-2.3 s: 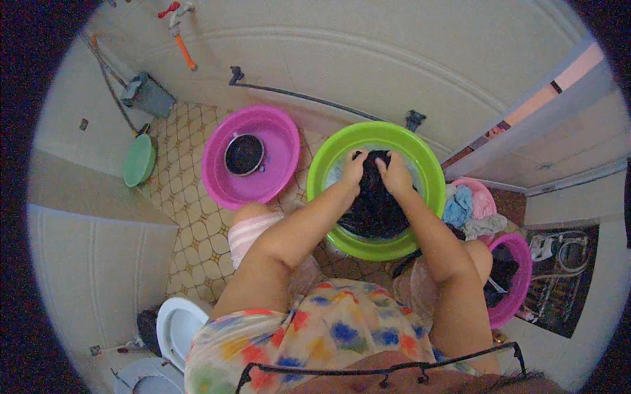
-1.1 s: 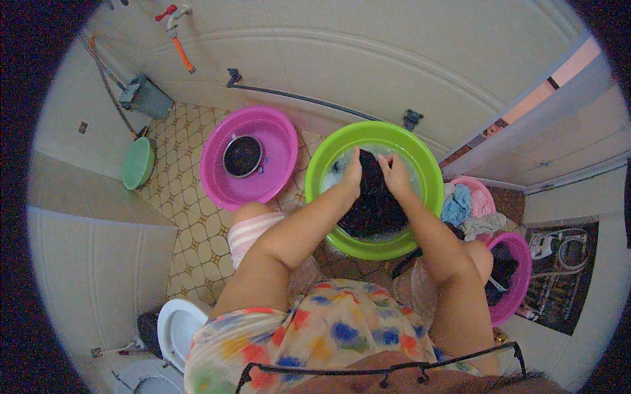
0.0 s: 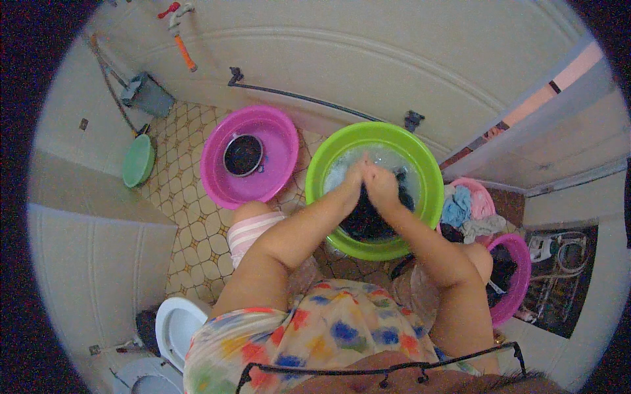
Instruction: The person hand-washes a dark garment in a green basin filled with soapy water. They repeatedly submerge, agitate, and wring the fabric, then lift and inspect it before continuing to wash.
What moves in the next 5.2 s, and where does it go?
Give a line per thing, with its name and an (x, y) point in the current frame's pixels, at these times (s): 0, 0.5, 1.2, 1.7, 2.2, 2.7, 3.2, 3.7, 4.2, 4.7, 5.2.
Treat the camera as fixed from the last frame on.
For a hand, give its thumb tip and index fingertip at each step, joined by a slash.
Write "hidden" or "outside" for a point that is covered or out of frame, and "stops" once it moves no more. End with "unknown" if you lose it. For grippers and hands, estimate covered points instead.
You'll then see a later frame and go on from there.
black garment: (367, 212) (364, 213) (370, 206) (363, 212) (362, 214) (373, 200) (365, 212) (366, 212) (374, 200) (374, 205) (372, 212)
left hand: (366, 156)/(378, 164) (359, 149)/(368, 158) (362, 177)/(367, 163) (363, 152)/(371, 155) (363, 149)/(374, 158) (367, 162)/(366, 154) (369, 150)/(374, 152) (369, 152)/(379, 161) (368, 150)/(369, 151) (374, 157)/(372, 155) (373, 155)/(383, 159)
right hand: (364, 168)/(367, 176) (357, 173)/(359, 175) (381, 185)/(387, 168) (353, 177)/(362, 173) (360, 176)/(362, 178) (383, 168)/(391, 161) (361, 173)/(365, 168) (367, 168)/(368, 171) (387, 151)/(392, 149) (382, 164)/(387, 158) (373, 165)/(377, 167)

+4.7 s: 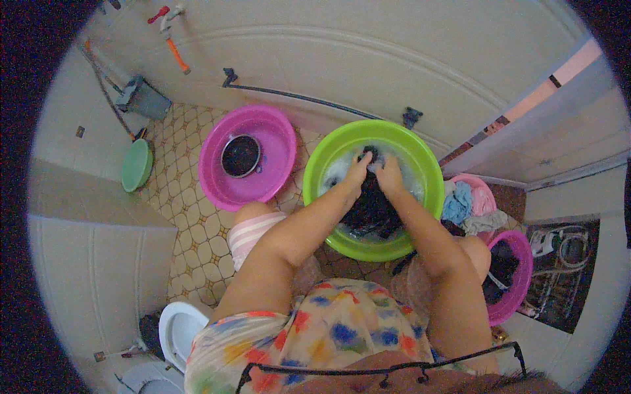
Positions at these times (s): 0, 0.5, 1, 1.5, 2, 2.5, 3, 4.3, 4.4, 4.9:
black garment: (372, 204) (369, 212) (366, 189) (394, 182) (370, 190) (383, 189) (375, 187) (411, 200) (410, 202) (407, 209)
left hand: (369, 155)/(367, 154) (368, 154)/(378, 157) (354, 132)/(359, 133) (368, 210)/(364, 187) (355, 165)/(361, 159) (361, 194)/(361, 173) (350, 150)/(354, 138) (384, 202)/(386, 190) (380, 214)/(380, 201) (388, 225)/(379, 220)
right hand: (377, 162)/(382, 156) (369, 165)/(372, 166) (386, 174)/(379, 166) (427, 147)/(418, 141) (395, 185)/(407, 166) (403, 163)/(395, 153) (389, 183)/(389, 161) (453, 150)/(449, 150) (454, 148)/(449, 150) (414, 144)/(408, 143)

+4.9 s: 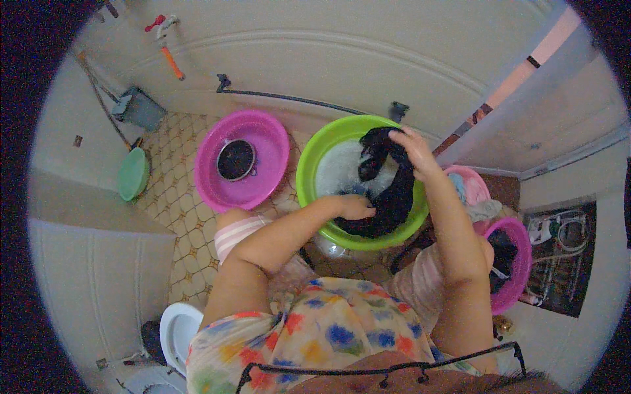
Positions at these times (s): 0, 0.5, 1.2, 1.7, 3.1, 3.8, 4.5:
black garment: (392, 197) (369, 208) (363, 211) (361, 207) (364, 204) (366, 202) (358, 210)
left hand: (376, 215)/(368, 213) (362, 179)/(361, 167) (365, 151)/(376, 156) (343, 159)/(349, 154) (353, 159)/(356, 153) (360, 155)/(372, 160) (357, 153)/(366, 157)
right hand: (392, 132)/(388, 133) (375, 183)/(376, 167) (351, 169)/(353, 167) (364, 179)/(369, 171) (372, 174)/(377, 166) (370, 154)/(375, 158) (351, 167)/(356, 168)

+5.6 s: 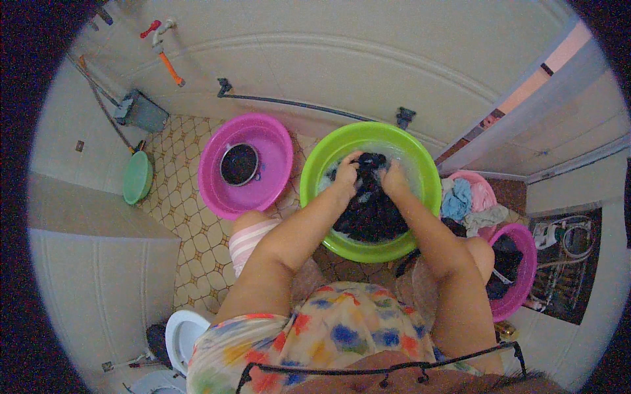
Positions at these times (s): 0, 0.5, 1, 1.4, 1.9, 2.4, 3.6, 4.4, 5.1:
black garment: (371, 205) (367, 219) (374, 205) (374, 209) (375, 217) (370, 212) (374, 201) (367, 220) (373, 210)
left hand: (357, 161)/(362, 153) (368, 154)/(379, 156) (369, 160)/(371, 158) (371, 157)/(376, 155) (374, 163)/(386, 167) (364, 180)/(361, 178) (367, 162)/(361, 151) (365, 149)/(376, 155) (362, 159)/(360, 150)
right hand: (379, 171)/(386, 162) (355, 183)/(362, 185) (383, 171)/(388, 169) (380, 171)/(386, 169) (369, 172)/(374, 173) (367, 182)/(369, 191) (386, 167)/(391, 155) (351, 179)/(355, 177) (376, 176)/(381, 173)

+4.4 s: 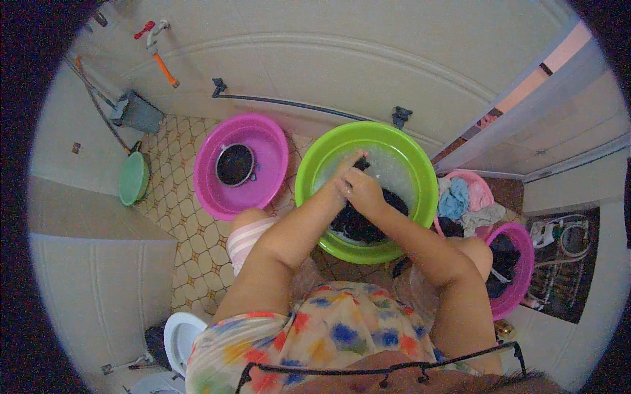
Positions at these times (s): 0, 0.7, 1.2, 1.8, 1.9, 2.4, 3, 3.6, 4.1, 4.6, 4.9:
black garment: (362, 221) (368, 210) (361, 218) (369, 205) (369, 206) (360, 188) (377, 202) (370, 193) (368, 206) (365, 217) (370, 202)
left hand: (357, 149)/(368, 154) (355, 159)/(352, 150) (354, 150)/(365, 153) (367, 173)/(368, 156) (367, 182)/(371, 159) (353, 145)/(356, 136) (373, 188)/(373, 183) (359, 164)/(355, 144) (361, 159)/(362, 154) (355, 155)/(367, 160) (355, 152)/(363, 156)
right hand: (344, 180)/(348, 178) (370, 175)/(374, 173) (345, 176)/(351, 175) (388, 151)/(387, 159) (384, 153)/(384, 162) (370, 185)/(366, 178) (398, 159)/(387, 167) (382, 162)/(392, 145) (372, 173)/(379, 158) (348, 174)/(355, 172) (376, 157)/(383, 161)

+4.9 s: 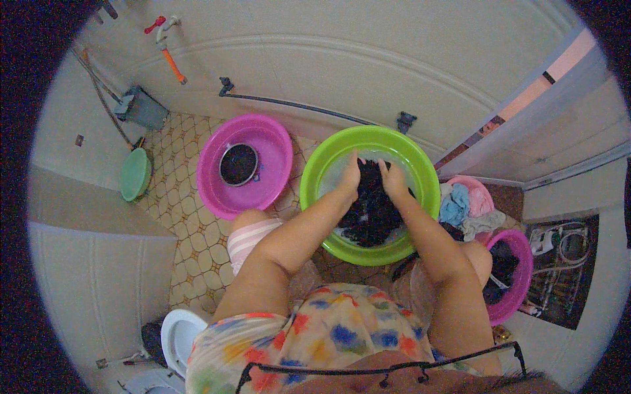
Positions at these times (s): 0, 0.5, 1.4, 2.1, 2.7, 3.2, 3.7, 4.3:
black garment: (372, 207) (369, 213) (370, 205) (366, 222) (368, 209) (365, 221) (370, 218) (371, 207)
right hand: (379, 162)/(385, 166) (370, 171)/(380, 166) (379, 166)/(386, 168) (351, 181)/(358, 181) (375, 181)/(380, 177) (360, 175)/(363, 175) (365, 167)/(369, 171) (376, 169)/(384, 170)

